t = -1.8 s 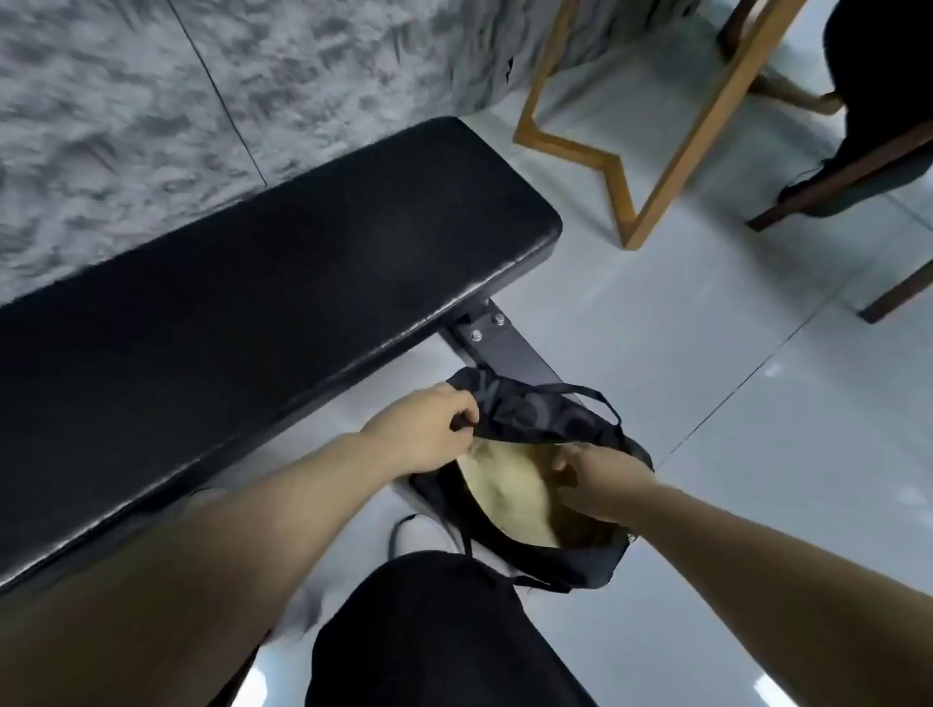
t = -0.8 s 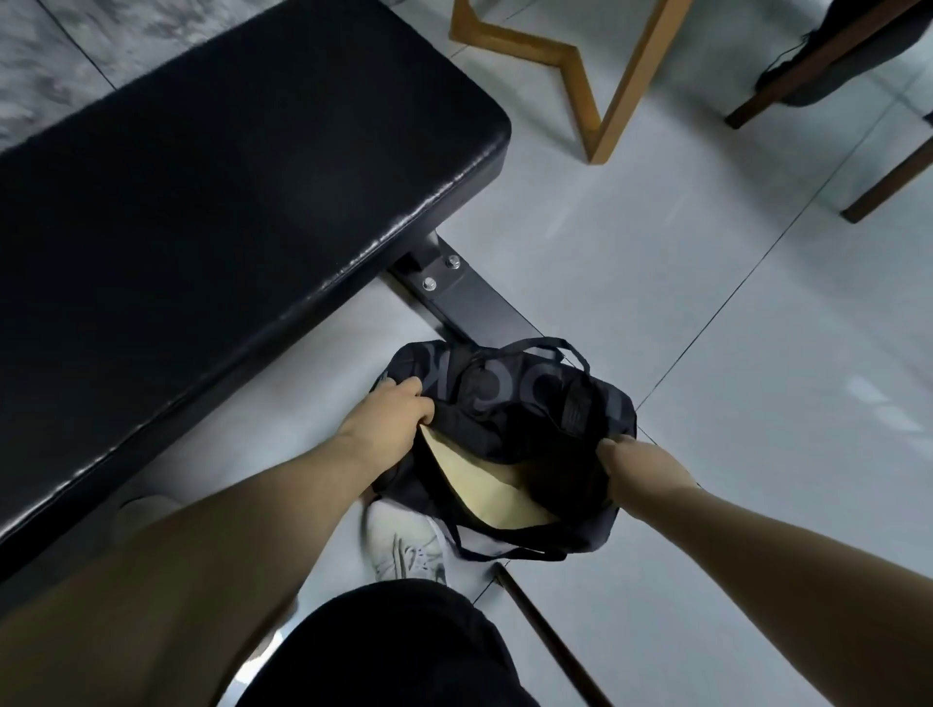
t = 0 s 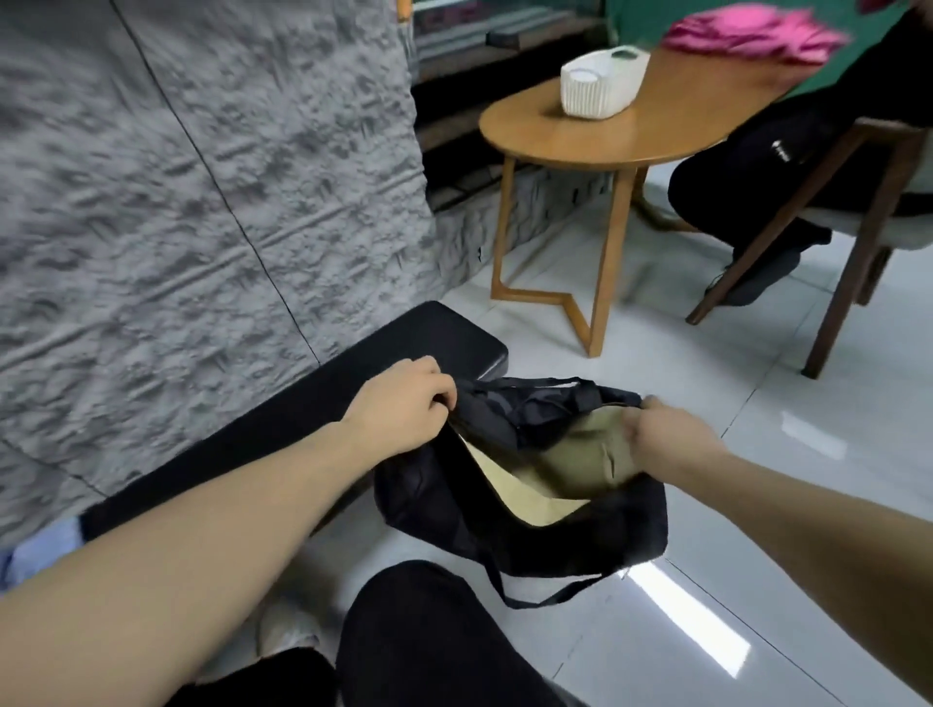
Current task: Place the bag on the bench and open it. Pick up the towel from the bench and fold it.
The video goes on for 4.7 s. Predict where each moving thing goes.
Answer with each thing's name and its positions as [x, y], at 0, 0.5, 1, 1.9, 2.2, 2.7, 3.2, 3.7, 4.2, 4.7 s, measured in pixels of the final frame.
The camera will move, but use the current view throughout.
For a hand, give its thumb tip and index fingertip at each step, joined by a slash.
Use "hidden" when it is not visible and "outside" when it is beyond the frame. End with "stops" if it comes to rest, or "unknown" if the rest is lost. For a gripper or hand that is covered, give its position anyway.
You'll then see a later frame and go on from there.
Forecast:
black duffel bag with yellow lining: [525, 478] [437, 404] [380, 376] [374, 392] [379, 391] [372, 379] stops
left hand: [437, 397]/[454, 406] [276, 364]/[309, 350] [256, 378]/[263, 360] [246, 369]/[252, 391] [259, 363]/[249, 379] [131, 464]/[131, 450] [37, 614]/[34, 580] outside outside outside
right hand: [638, 434]/[622, 421] [537, 325]/[511, 324] [436, 282]/[414, 271] [397, 352]/[387, 319] [382, 353]/[359, 334] [267, 401]/[246, 386] [125, 532]/[108, 513] [5, 651]/[2, 653] outside outside

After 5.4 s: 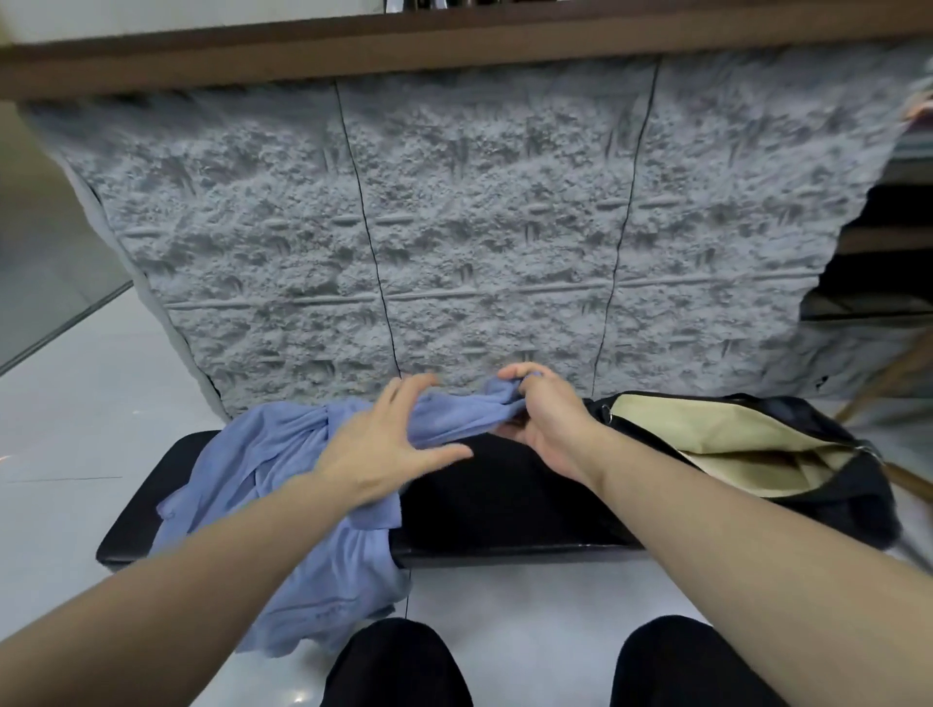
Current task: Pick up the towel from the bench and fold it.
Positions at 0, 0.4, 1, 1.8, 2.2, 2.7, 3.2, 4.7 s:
blue Yoga Fitness towel: [415, 423] [427, 444] [465, 354] [492, 353] [496, 478] [503, 530] [501, 557] [514, 547]
left hand: [461, 436]/[440, 379] [350, 430]/[373, 422] [444, 329]/[427, 334] [429, 325]/[418, 334] [399, 472]/[382, 472] [392, 533]/[399, 533] [387, 522]/[372, 537] [394, 470]/[376, 497]
right hand: [524, 380]/[498, 378] [503, 489]/[498, 437] [538, 346]/[538, 342] [553, 332]/[546, 319] [577, 478]/[578, 459] [586, 533]/[629, 550] [610, 623]/[640, 592] [598, 492]/[608, 485]

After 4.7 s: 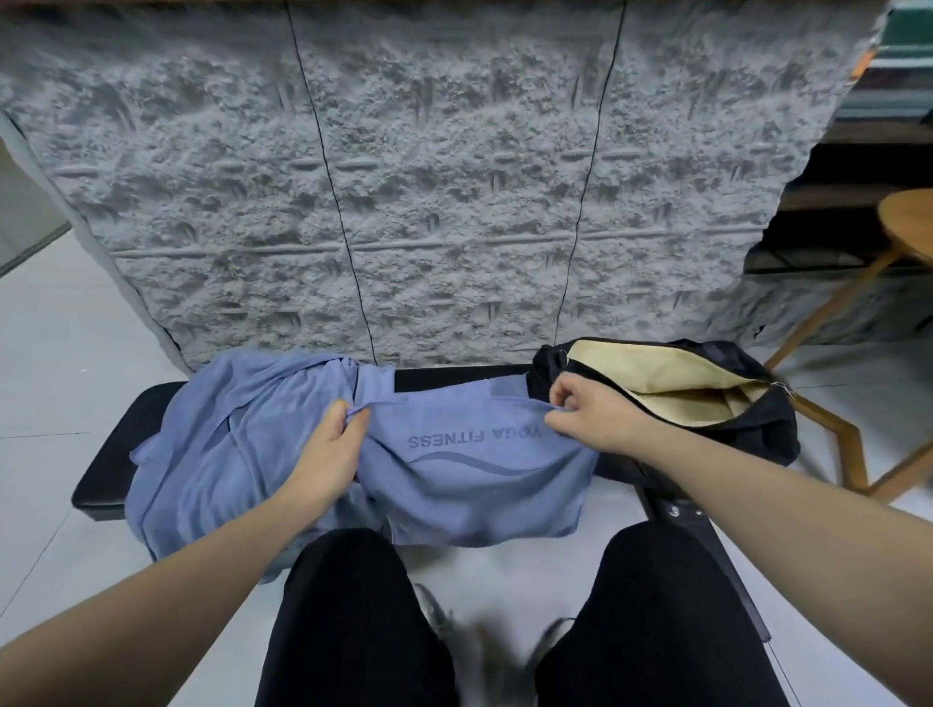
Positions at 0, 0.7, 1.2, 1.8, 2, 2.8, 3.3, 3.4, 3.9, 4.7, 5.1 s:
blue Yoga Fitness towel: [474, 464] [460, 441] [461, 444] [463, 449] [462, 444] [449, 415] [442, 378] [444, 361] [438, 307] [444, 425] [449, 428]
left hand: [367, 407]/[351, 430] [388, 394]/[388, 404] [392, 394]/[393, 403] [391, 398]/[391, 398] [395, 384]/[392, 385] [349, 351]/[355, 350] [347, 291]/[354, 275] [352, 276]/[359, 264] [345, 290]/[346, 288] [367, 463]/[351, 468] [366, 433]/[362, 442]
right hand: [549, 421]/[558, 414] [513, 389]/[514, 388] [514, 368]/[509, 376] [523, 379]/[512, 380] [518, 377]/[512, 378] [523, 333]/[532, 333] [543, 297]/[537, 285] [543, 277]/[530, 260] [534, 279]/[527, 276] [551, 453]/[546, 453] [536, 422]/[533, 421]

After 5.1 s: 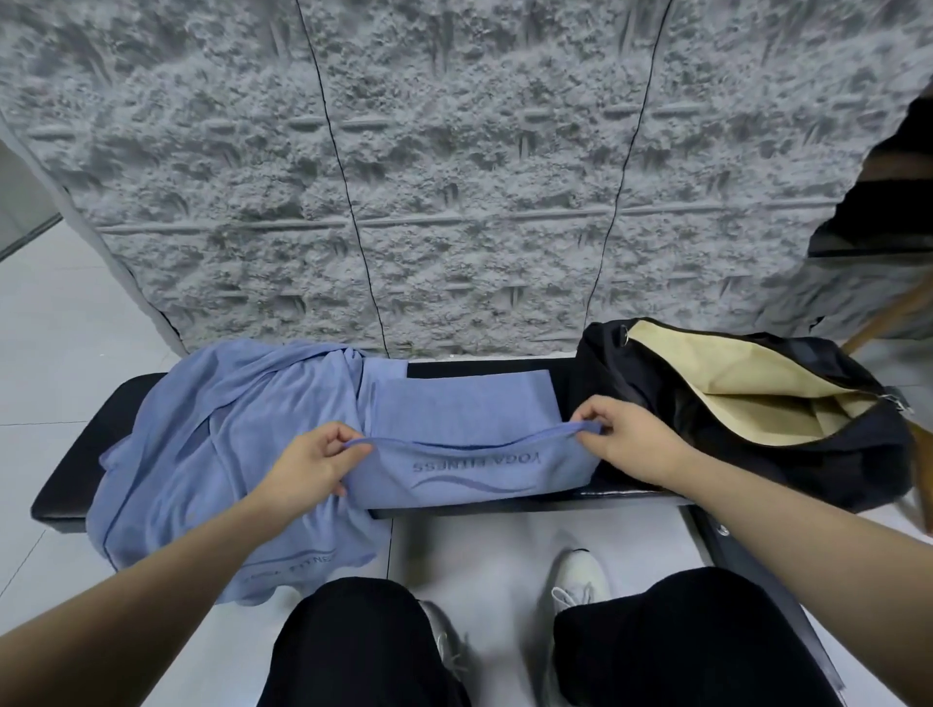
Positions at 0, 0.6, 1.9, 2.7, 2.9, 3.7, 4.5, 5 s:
blue Yoga Fitness towel: [469, 440] [470, 421] [459, 415] [470, 424] [476, 427] [475, 425] [472, 425] [479, 433]
left hand: [367, 445]/[362, 455] [381, 373]/[377, 378] [389, 379]/[386, 375] [451, 336]/[461, 328] [473, 342]/[487, 330] [465, 528]/[475, 482] [451, 496]/[452, 500] [452, 491]/[466, 477]
right hand: [578, 434]/[576, 435] [552, 366]/[556, 379] [524, 375]/[530, 375] [527, 450]/[530, 459] [522, 459]/[534, 474] [526, 471]/[537, 492] [517, 486]/[506, 484] [518, 495]/[504, 481]

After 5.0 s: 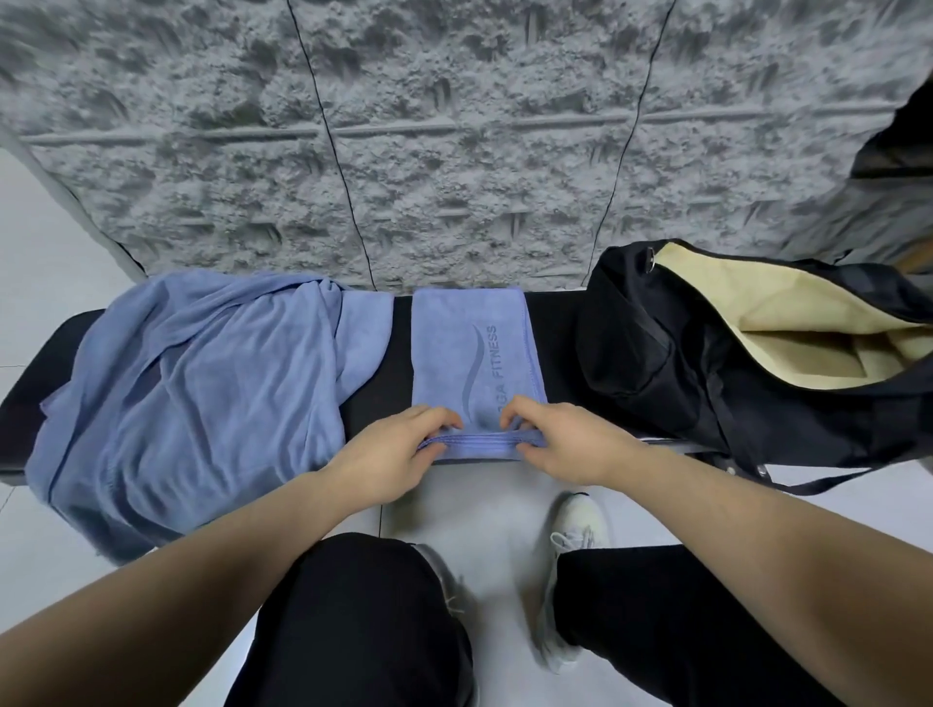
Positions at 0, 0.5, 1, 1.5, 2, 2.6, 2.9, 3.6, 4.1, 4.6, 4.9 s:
blue Yoga Fitness towel: [475, 376] [474, 371] [474, 370] [480, 379] [480, 377] [479, 376] [479, 391] [478, 385] [479, 382] [479, 384] [480, 396]
left hand: [444, 441]/[460, 426] [426, 437]/[446, 434] [427, 447]/[441, 433] [438, 428]/[447, 428] [436, 424]/[450, 421] [441, 454]/[446, 429] [446, 445]/[439, 453] [442, 418]/[458, 407] [439, 422]/[453, 413] [447, 443]/[454, 418] [455, 440]/[463, 410]
right hand: [520, 445]/[504, 430] [523, 434]/[522, 438] [523, 433]/[506, 429] [530, 427]/[518, 421] [553, 440]/[523, 429] [518, 430]/[504, 411] [520, 440]/[510, 421] [519, 409]/[500, 404] [516, 452]/[510, 416] [527, 424]/[497, 400] [530, 430]/[511, 406]

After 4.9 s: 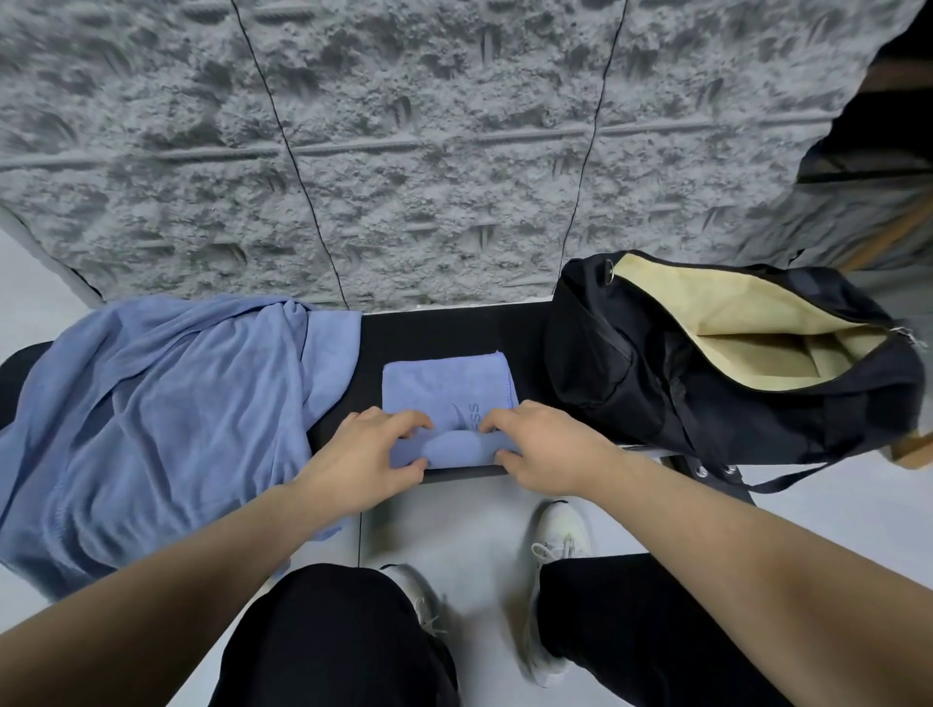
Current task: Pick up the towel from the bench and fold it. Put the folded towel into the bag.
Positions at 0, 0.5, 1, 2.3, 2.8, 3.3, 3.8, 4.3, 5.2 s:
blue Yoga Fitness towel: [449, 414] [445, 412] [445, 408] [452, 423] [454, 419] [450, 416] [447, 435] [449, 426] [571, 359]
left hand: [426, 461]/[433, 428] [421, 435]/[424, 425] [422, 422]/[425, 420] [422, 432]/[415, 438] [416, 428]/[430, 416] [409, 464]/[425, 413] [410, 462]/[421, 419] [417, 446]/[431, 407] [564, 340]/[537, 295]
right hand: [500, 445]/[481, 422] [499, 427]/[471, 402] [486, 440]/[471, 405] [501, 442]/[482, 417] [503, 427]/[471, 413] [497, 432]/[465, 392] [486, 434]/[464, 405] [468, 457]/[464, 399] [560, 376]/[580, 315]

